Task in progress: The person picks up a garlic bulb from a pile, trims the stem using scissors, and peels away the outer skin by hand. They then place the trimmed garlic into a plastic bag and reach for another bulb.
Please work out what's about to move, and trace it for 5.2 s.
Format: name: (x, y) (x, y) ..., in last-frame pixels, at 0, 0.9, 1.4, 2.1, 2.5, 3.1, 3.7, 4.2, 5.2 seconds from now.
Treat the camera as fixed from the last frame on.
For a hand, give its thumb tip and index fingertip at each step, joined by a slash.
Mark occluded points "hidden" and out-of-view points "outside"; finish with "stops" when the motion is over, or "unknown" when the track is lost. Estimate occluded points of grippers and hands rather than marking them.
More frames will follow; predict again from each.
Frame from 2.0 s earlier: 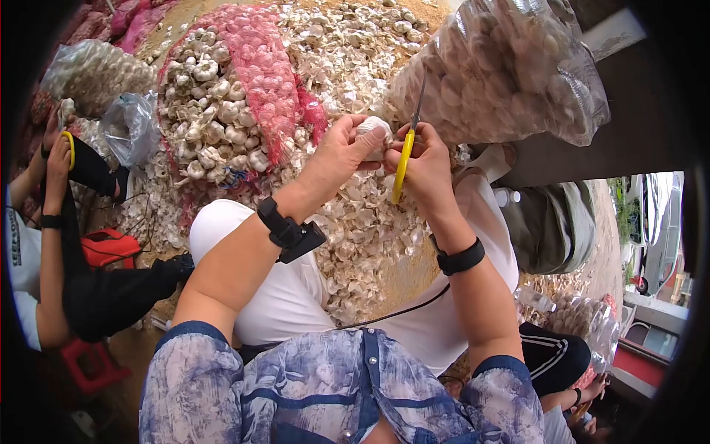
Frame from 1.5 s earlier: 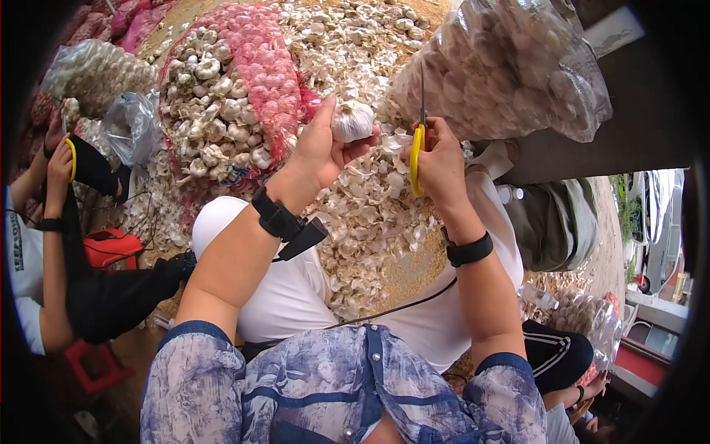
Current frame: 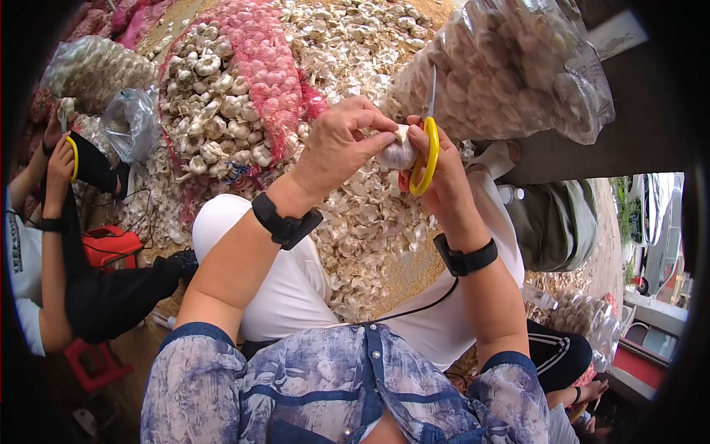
white garlic bulb: (397, 149) (396, 162) (398, 161) (398, 161) (392, 165) (412, 140) (403, 126) (402, 139) (403, 134)
scissors with yellow and red handles: (427, 129) (419, 133) (418, 132) (413, 132) (413, 133) (450, 121) (443, 127) (433, 122) (437, 121)
left hand: (387, 135)/(392, 128) (382, 145)/(383, 139) (385, 151)/(391, 143) (376, 146)/(375, 147) (370, 138)/(374, 143) (341, 102)/(343, 106) (385, 121)/(394, 107) (384, 130)/(387, 121) (355, 102)/(357, 110)
right hand: (416, 127)/(409, 125) (401, 142)/(404, 128) (401, 139)/(406, 127) (394, 146)/(400, 129) (396, 153)/(396, 131) (432, 128)/(423, 110) (430, 119)/(430, 111) (415, 135)/(414, 117) (418, 132)/(415, 111)

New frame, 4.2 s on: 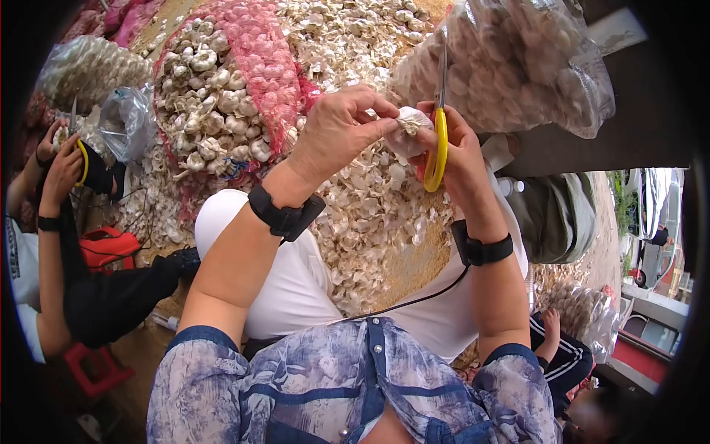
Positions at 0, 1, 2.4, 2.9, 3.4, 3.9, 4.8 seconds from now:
white garlic bulb: (408, 132) (409, 127) (405, 122) (438, 146) (442, 147) (424, 145) (433, 165)
scissors with yellow and red handles: (439, 115) (444, 114) (437, 112) (474, 147) (483, 133) (446, 125) (459, 151)
left hand: (390, 123)/(393, 113) (359, 95)/(361, 103) (377, 112)/(378, 113) (418, 164)/(413, 156) (401, 138)/(406, 115) (408, 140)/(410, 133) (414, 164)/(409, 160)
right hand: (421, 128)/(419, 110) (425, 125)/(420, 104) (428, 120)/(417, 101) (474, 149)/(454, 139) (478, 147)/(464, 118) (434, 141)/(435, 117) (438, 170)/(450, 136)

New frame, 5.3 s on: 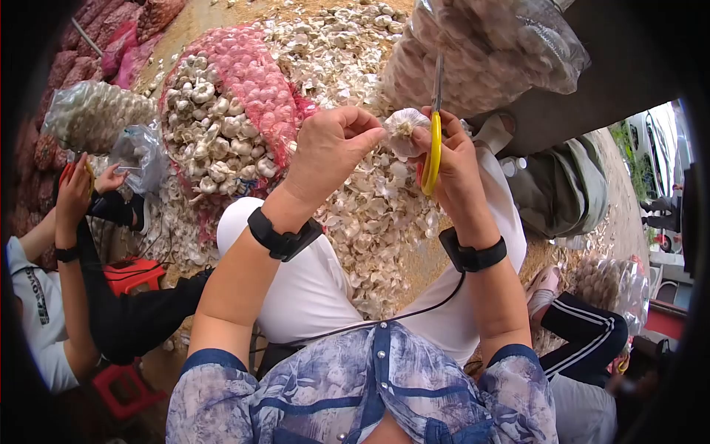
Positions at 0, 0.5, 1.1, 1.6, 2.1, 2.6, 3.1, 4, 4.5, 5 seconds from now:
scissors with yellow and red handles: (435, 119) (415, 114) (435, 114) (433, 118) (428, 121) (425, 120) (424, 120) (430, 124) (429, 127) (424, 125)
left hand: (380, 134)/(376, 128) (375, 126)/(372, 124) (372, 116)/(369, 115) (385, 131)/(387, 126) (381, 130)/(378, 130) (382, 136)/(382, 131) (378, 131)/(374, 128) (381, 136)/(382, 137) (361, 132)/(361, 135) (384, 144)/(387, 135)
right hand: (416, 133)/(421, 113) (395, 127)/(412, 104) (420, 122)/(419, 110) (418, 126)/(419, 115) (413, 129)/(416, 120) (408, 132)/(414, 119) (407, 131)/(412, 117) (417, 127)/(414, 121) (426, 121)/(411, 120) (405, 142)/(412, 126)

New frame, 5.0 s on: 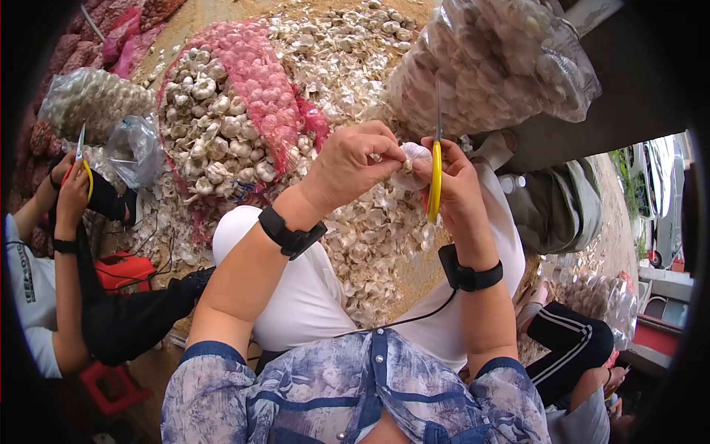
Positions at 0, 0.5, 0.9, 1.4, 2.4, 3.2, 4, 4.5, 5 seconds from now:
white garlic bulb: (414, 165) (409, 166) (410, 168) (408, 172) (428, 141) (425, 152) (411, 155) (407, 170) (410, 180)
scissors with yellow and red handles: (437, 147) (428, 149) (431, 148) (428, 150) (462, 145) (456, 146) (436, 147) (425, 157) (420, 163)
left hand: (397, 164)/(401, 155) (391, 169)/(392, 161) (396, 176)/(393, 167) (395, 176)/(393, 167) (375, 118)/(385, 128) (401, 150)/(396, 147) (398, 159)/(399, 141) (389, 168)/(398, 160) (390, 170)/(393, 164)
right hand: (418, 164)/(424, 146) (408, 164)/(419, 141) (416, 161)/(415, 146) (414, 165)/(414, 146) (459, 140)/(446, 127) (451, 139)/(439, 133) (412, 171)/(422, 137) (400, 183)/(413, 149) (402, 193)/(406, 156)

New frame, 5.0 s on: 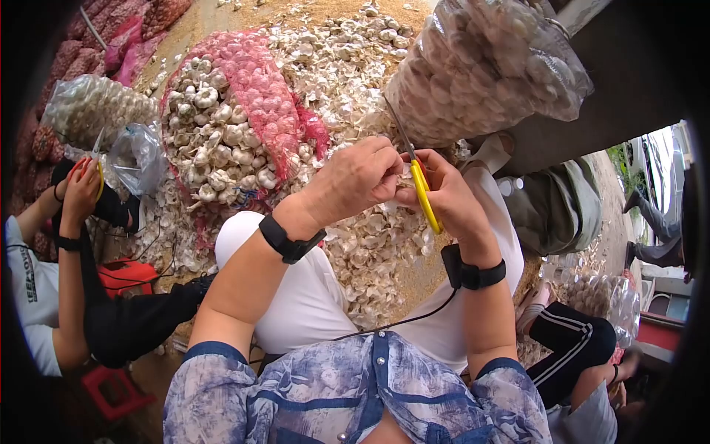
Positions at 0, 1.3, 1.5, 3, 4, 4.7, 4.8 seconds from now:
white garlic bulb: (406, 182) (416, 152) (407, 155) (412, 155) (405, 159) (410, 157) (411, 154)
scissors with yellow and red handles: (415, 165) (448, 149) (433, 153) (444, 154) (434, 161) stops
left hand: (387, 173)/(389, 168) (404, 157)/(394, 147) (390, 165)/(387, 152) (383, 191)/(382, 174) (394, 171)/(389, 175) (374, 162)/(364, 163) (392, 168)/(382, 164)
right hand: (398, 195)/(402, 160) (425, 164)/(433, 140) (409, 165)/(424, 147) (432, 161)/(427, 149) (424, 160)/(414, 159) stops

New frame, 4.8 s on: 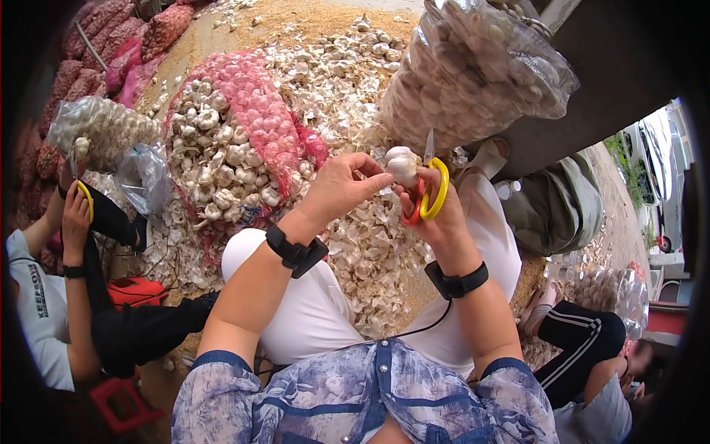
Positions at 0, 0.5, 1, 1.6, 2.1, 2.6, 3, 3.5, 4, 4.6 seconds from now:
white garlic bulb: (403, 165) (399, 170) (397, 173) (402, 165) (404, 163) (414, 154) (400, 161) (409, 156) (424, 172) (404, 174)
scissors with yellow and red handles: (429, 169) (426, 172) (422, 168) (433, 167) (434, 166) (442, 162) (447, 161) (481, 160) (468, 165) (446, 166)
left hand: (386, 180)/(376, 177) (382, 179)/(381, 175) (374, 169)/(374, 169) (382, 176)/(378, 171) (389, 174)/(384, 166) (376, 162)/(372, 162) (381, 147)/(397, 152) (407, 125)/(427, 151) (427, 149)/(434, 161) (389, 139)/(425, 162)
right hand: (421, 168)/(407, 165) (412, 176)/(411, 170) (414, 184)/(405, 173) (418, 176)/(418, 164) (424, 172)/(421, 164) (435, 167)/(428, 157) (421, 173)/(434, 156) (455, 164)/(470, 152) (448, 170)/(467, 155) (429, 179)/(441, 152)

